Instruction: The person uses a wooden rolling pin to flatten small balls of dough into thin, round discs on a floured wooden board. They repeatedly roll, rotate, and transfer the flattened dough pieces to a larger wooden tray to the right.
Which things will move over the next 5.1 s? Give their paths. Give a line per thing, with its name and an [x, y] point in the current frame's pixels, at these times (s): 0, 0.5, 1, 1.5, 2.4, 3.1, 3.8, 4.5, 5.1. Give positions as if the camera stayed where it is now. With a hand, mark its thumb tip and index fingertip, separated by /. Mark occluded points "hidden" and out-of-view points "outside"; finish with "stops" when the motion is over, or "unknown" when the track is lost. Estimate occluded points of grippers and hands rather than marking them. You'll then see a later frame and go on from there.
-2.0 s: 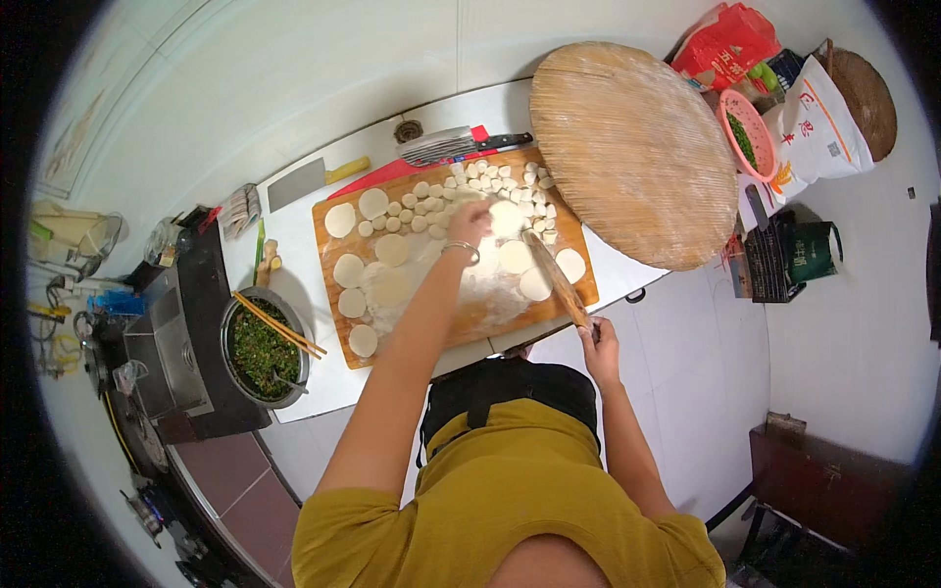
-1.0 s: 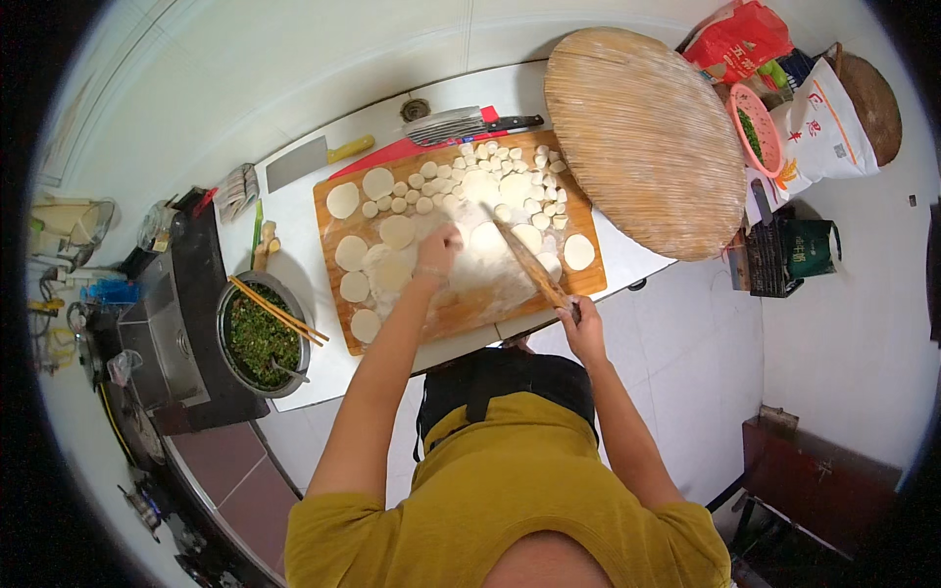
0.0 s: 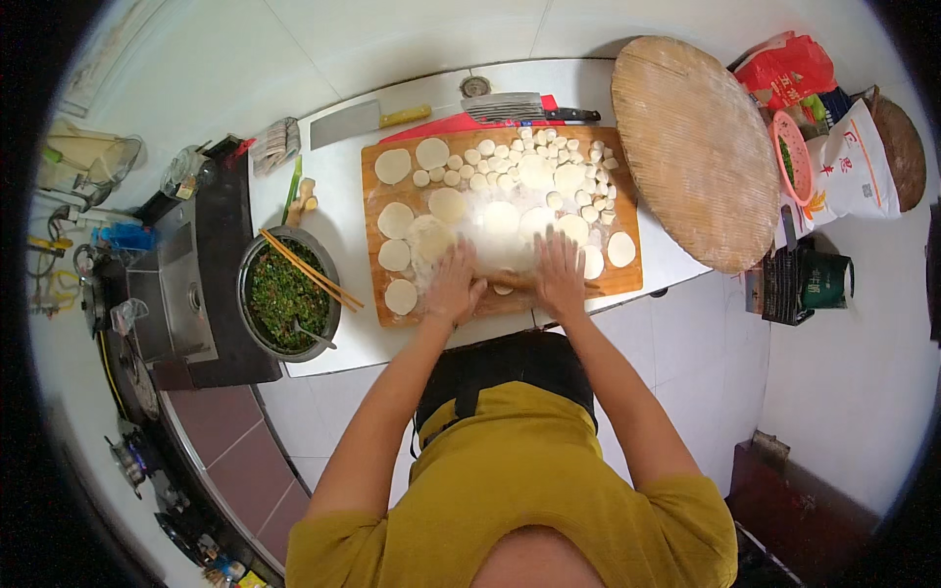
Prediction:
wooden rolling pin: [510, 278] [514, 280] [533, 296] [517, 299] [516, 293] [551, 251] [555, 254] [520, 278] [510, 295]
left hand: [482, 284]/[470, 247] [484, 299]/[461, 269] [489, 309]/[483, 274] unknown
right hand: [533, 272]/[541, 237] [540, 305]/[544, 283] [557, 307]/[562, 288] [548, 291]/[563, 255] [543, 309]/[549, 285] [573, 298]/[584, 291] [579, 303]/[588, 295] [552, 274]/[566, 241] [543, 310]/[544, 278]

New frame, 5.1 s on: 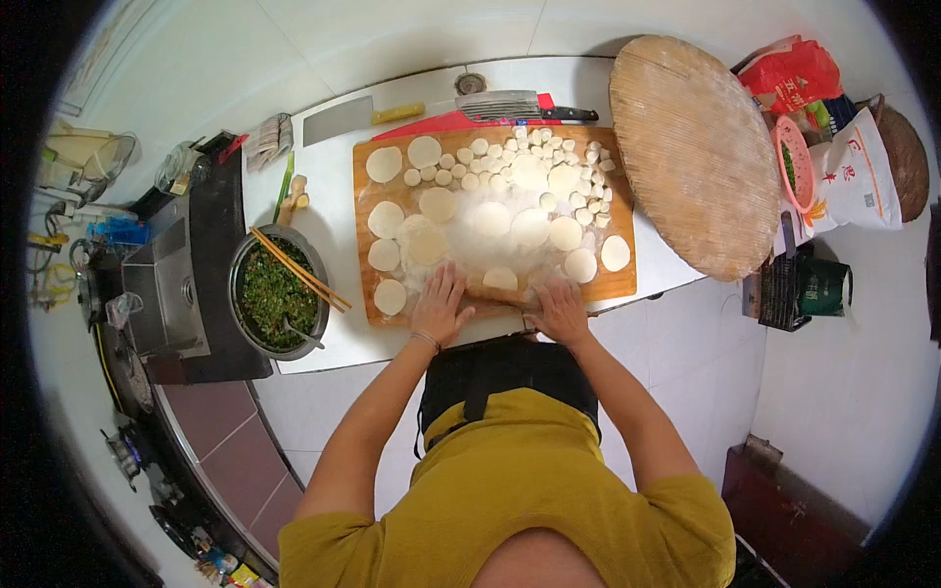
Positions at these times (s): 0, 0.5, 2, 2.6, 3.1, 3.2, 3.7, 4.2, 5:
wooden rolling pin: [501, 297] [514, 269] [495, 292] [553, 258] [561, 262] [550, 265] [509, 268] [505, 282] [597, 272]
left hand: [471, 310]/[460, 270] [491, 278]/[482, 264] [466, 313]/[451, 277] [495, 268]/[493, 251] [494, 282]/[490, 275] [480, 296]/[475, 287] [483, 262]/[468, 225] [475, 284]/[461, 247] [487, 258]/[484, 251]
right hand: [535, 313]/[537, 280] [537, 307]/[541, 306] [535, 291]/[540, 258] [576, 302]/[590, 291] [583, 306]/[595, 295] [575, 306]/[585, 293] [540, 261]/[556, 227] [532, 290]/[539, 257] [616, 319]/[628, 307]

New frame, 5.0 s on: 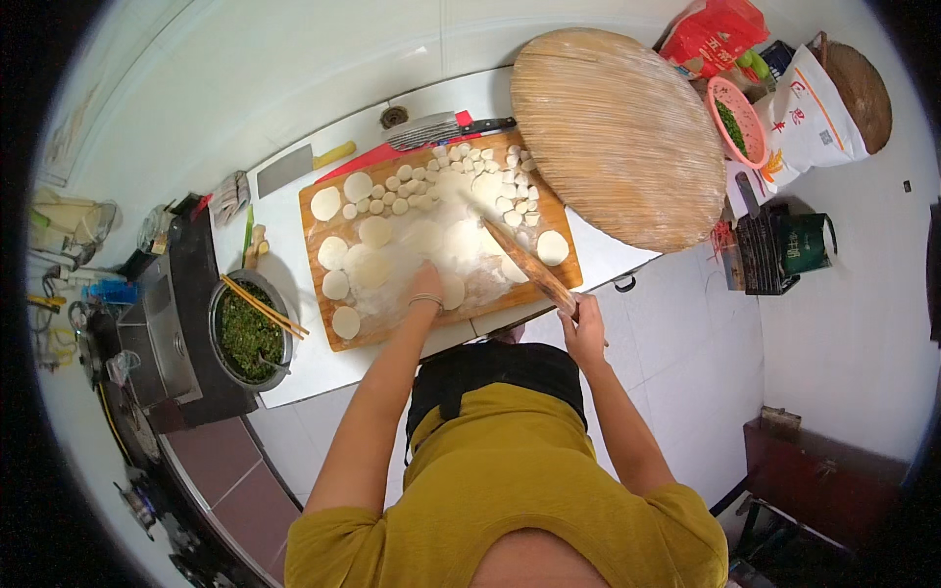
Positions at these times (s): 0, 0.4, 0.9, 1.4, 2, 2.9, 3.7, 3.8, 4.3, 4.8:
wooden rolling pin: [534, 269] [568, 255] [619, 248] [615, 249] [513, 267] [447, 315] [447, 313] [448, 310] [464, 276] [452, 298]
white dough piece: [448, 290] [441, 291] [579, 221] [602, 190] stops
white dough piece: hidden hidden hidden hidden [443, 306] [447, 306] [447, 307] [446, 302] [451, 293] [448, 287]
left hand: [435, 276]/[432, 271] [430, 282]/[424, 284] [564, 215]/[567, 205] [467, 214]/[456, 197] [446, 304]/[447, 293] [419, 348]/[400, 313] [417, 339]/[395, 306] [415, 337]/[393, 304] [461, 305]/[445, 284] [427, 322]/[403, 291]
right hand: [562, 312]/[571, 298] [588, 307]/[598, 294] [628, 302]/[637, 289] [628, 303]/[635, 291] [546, 307]/[552, 288] [476, 313]/[472, 280] [483, 313]/[480, 284] [487, 314]/[485, 290] [500, 307]/[500, 317] [488, 288]/[484, 265]

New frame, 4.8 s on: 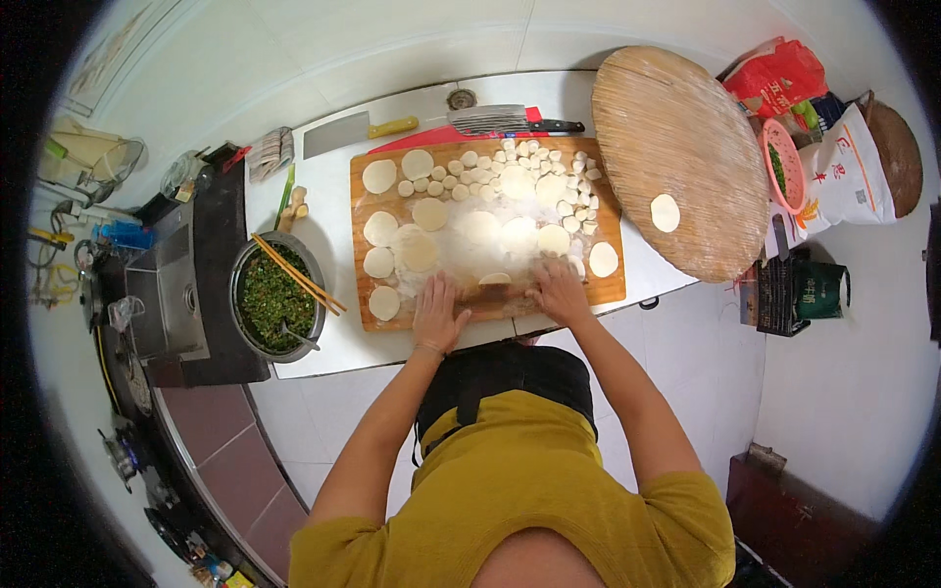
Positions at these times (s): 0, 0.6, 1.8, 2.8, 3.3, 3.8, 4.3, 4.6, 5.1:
wooden rolling pin: [496, 293] [491, 273] [522, 254] [496, 283] [529, 254] [552, 259] [492, 295] [496, 265] [506, 272]
left hand: [466, 313]/[447, 277] [466, 281]/[438, 244] [482, 292]/[477, 279] [461, 288]/[444, 250] [490, 289]/[490, 268] [492, 288]/[491, 279] [444, 311]/[427, 286] [461, 264]/[447, 229] [462, 297]/[456, 269]
right hand: [533, 288]/[533, 264] [526, 255]/[531, 220] [552, 302]/[558, 303] [537, 268]/[546, 237] [569, 297]/[579, 283] [579, 306]/[590, 298] [548, 314]/[553, 298] [537, 268]/[549, 234] [551, 310]/[557, 298]

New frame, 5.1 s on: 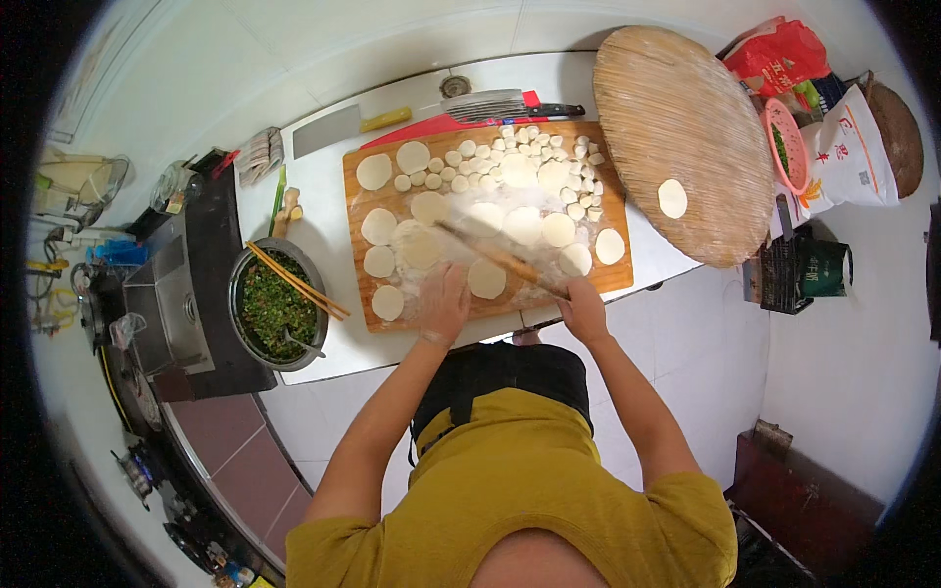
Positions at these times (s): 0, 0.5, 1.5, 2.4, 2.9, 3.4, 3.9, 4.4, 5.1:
wooden rolling pin: [510, 263] [578, 249] [639, 241] [512, 264] [485, 281] [482, 294] [483, 292] [546, 257] [497, 271]
white dough piece: [487, 278] [481, 277] [644, 142] stops
left hand: [467, 292]/[458, 264] [470, 267]/[463, 260] [519, 208]/[513, 198] [461, 289]/[455, 275] [453, 305]/[441, 269] [452, 323]/[436, 287] [456, 327]/[433, 295] [489, 289]/[468, 275] [463, 281]/[439, 247]
right hand: [557, 301]/[563, 288] [603, 310]/[610, 300] [659, 302]/[661, 295] [567, 300]/[572, 284] [525, 289]/[527, 254] [523, 287]/[523, 254] [529, 295]/[523, 277] [585, 297]/[590, 279] [538, 260]/[540, 228]

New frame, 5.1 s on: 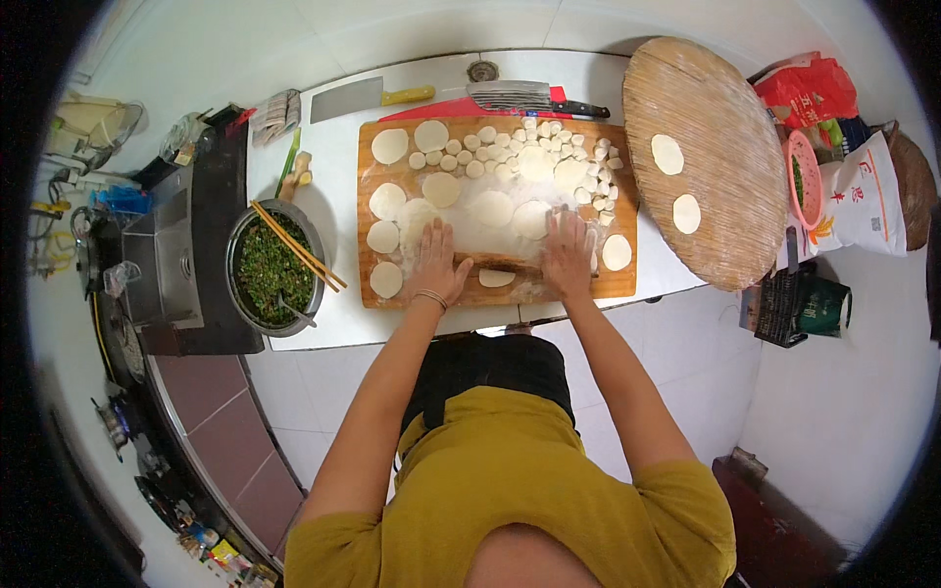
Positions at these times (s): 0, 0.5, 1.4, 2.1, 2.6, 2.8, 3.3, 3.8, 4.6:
wooden rolling pin: [501, 263] [496, 271] [496, 275] [538, 247] [492, 263] [496, 269] [488, 290] [556, 233] [679, 281]
white dough piece: [496, 275] [492, 279] [499, 278] [497, 271] [492, 273] [493, 268] [493, 267] [497, 265] [618, 273]
left hand: [466, 268]/[446, 230] [463, 282]/[442, 245] [481, 292]/[483, 260] [486, 276]/[478, 263] [455, 265]/[438, 230] [458, 277]/[442, 238] [452, 299]/[433, 263] [492, 261]/[490, 246] [616, 263]/[619, 261]
right hand: [543, 258]/[550, 225] [544, 260]/[552, 228] [532, 297]/[540, 280] [561, 288]/[561, 297] [527, 258]/[536, 226] [534, 259]/[545, 224] [526, 282]/[531, 250] [580, 288]/[592, 279] [659, 334]/[669, 332]

